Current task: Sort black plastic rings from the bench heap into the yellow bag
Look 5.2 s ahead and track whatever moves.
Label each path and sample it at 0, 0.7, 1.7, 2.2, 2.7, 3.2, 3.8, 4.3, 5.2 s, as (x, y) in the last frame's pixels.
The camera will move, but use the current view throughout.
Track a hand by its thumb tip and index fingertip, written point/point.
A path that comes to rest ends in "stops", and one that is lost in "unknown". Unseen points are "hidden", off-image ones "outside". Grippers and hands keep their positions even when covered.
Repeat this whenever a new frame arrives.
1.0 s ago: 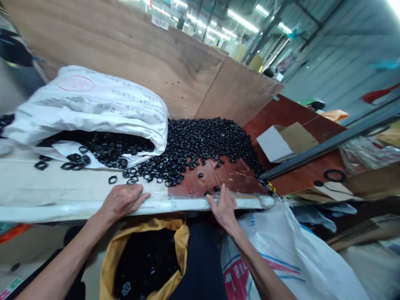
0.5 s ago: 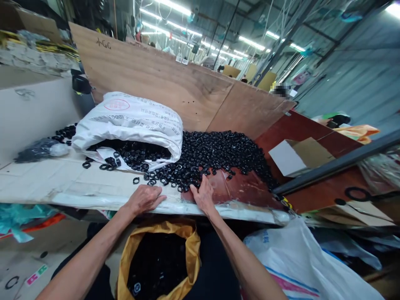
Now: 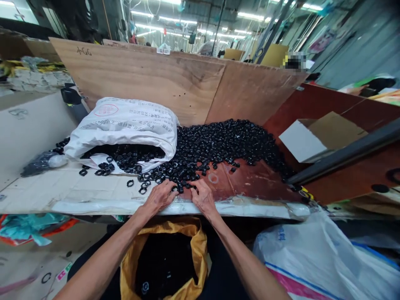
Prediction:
black plastic ring: (179, 189) (178, 188) (176, 187) (177, 187) (172, 188) (174, 188) (175, 186) (169, 223) hidden
left hand: (177, 192)/(178, 188) (173, 193)/(177, 187) (176, 192)/(177, 188) (173, 191)/(174, 188) (171, 193)/(172, 189) (170, 191)/(172, 188) (173, 190)/(175, 185) (167, 225)/(171, 223) (162, 192)/(164, 188)
right hand: (194, 188)/(189, 184) (182, 192)/(180, 186) (180, 190)/(177, 188) (177, 188)/(177, 184) unknown

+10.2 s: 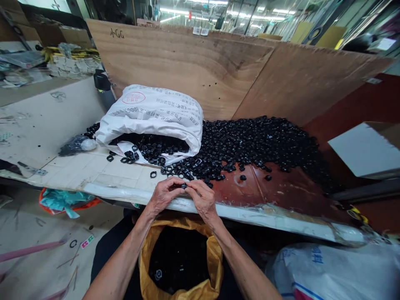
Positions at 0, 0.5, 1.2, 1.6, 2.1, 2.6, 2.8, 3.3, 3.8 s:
black plastic ring: (184, 186) (186, 185) (185, 186) (184, 186) (184, 187) (184, 185) (185, 185) (183, 210) hidden
left hand: (185, 190)/(185, 185) (185, 189)/(185, 185) (184, 189)/(185, 186) (185, 190)/(185, 186) (184, 190)/(185, 187) (183, 189)/(183, 185) (183, 189)/(183, 185) (179, 215)/(185, 213) (187, 188)/(189, 184)
right hand: (188, 188)/(186, 185) (188, 188)/(187, 184) (190, 189)/(185, 185) (188, 187)/(186, 189) (188, 189)/(185, 186) (187, 189)/(187, 195) (187, 190)/(186, 192) (186, 210)/(186, 211) (200, 188)/(198, 185)

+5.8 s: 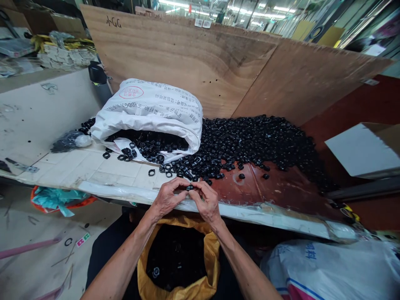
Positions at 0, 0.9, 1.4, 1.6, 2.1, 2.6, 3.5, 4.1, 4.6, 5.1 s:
black plastic ring: (189, 188) (188, 187) (189, 187) (189, 188) (188, 187) (186, 191) (188, 186) (185, 210) hidden hidden
left hand: (186, 191)/(191, 187) (186, 190)/(190, 186) (186, 190)/(190, 186) (185, 191)/(191, 187) (182, 191)/(187, 188) (182, 192)/(187, 189) (184, 188)/(188, 184) (180, 212)/(187, 206) (178, 192)/(179, 182) (174, 181)/(180, 177)
right hand: (192, 189)/(190, 185) (191, 190)/(192, 187) (193, 189)/(190, 187) (193, 189)/(190, 185) (192, 189)/(189, 190) (189, 184)/(189, 193) (189, 191)/(190, 192) (187, 205)/(187, 212) (197, 189)/(195, 187) (198, 183)/(194, 178)

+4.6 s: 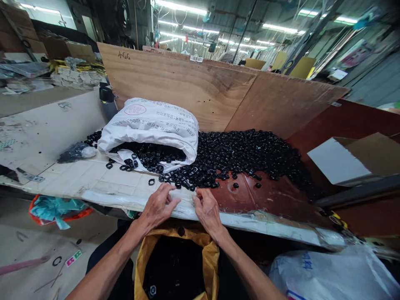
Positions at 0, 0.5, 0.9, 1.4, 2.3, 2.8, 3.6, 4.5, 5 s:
left hand: (177, 200)/(178, 191) (173, 190)/(178, 186) (178, 196)/(180, 190) stops
right hand: (194, 198)/(193, 196) (195, 192)/(192, 188) (194, 194)/(193, 192) (185, 194)/(186, 196) (187, 194)/(186, 191) (186, 194)/(184, 190) (187, 194)/(185, 191) (185, 194)/(182, 190) (183, 195)/(184, 203)

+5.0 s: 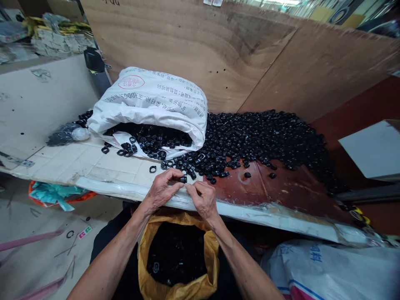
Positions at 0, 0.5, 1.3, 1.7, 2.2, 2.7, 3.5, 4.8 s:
black plastic ring: hidden hidden (192, 177) (189, 180) (187, 184) (191, 180) (191, 181) (183, 180)
left hand: (181, 183)/(183, 178) (183, 186)/(186, 182) (191, 183)/(195, 173) (187, 184)/(190, 177) (187, 184)/(191, 180) (188, 184)/(189, 179) (189, 185)/(191, 180) (183, 185)/(184, 182)
right hand: (187, 186)/(188, 194) (190, 185)/(186, 183) (206, 185)/(202, 179) (200, 187)/(197, 184) (200, 187)/(197, 180) (194, 184)/(194, 178) (195, 185)/(192, 179) (188, 184)/(183, 182)

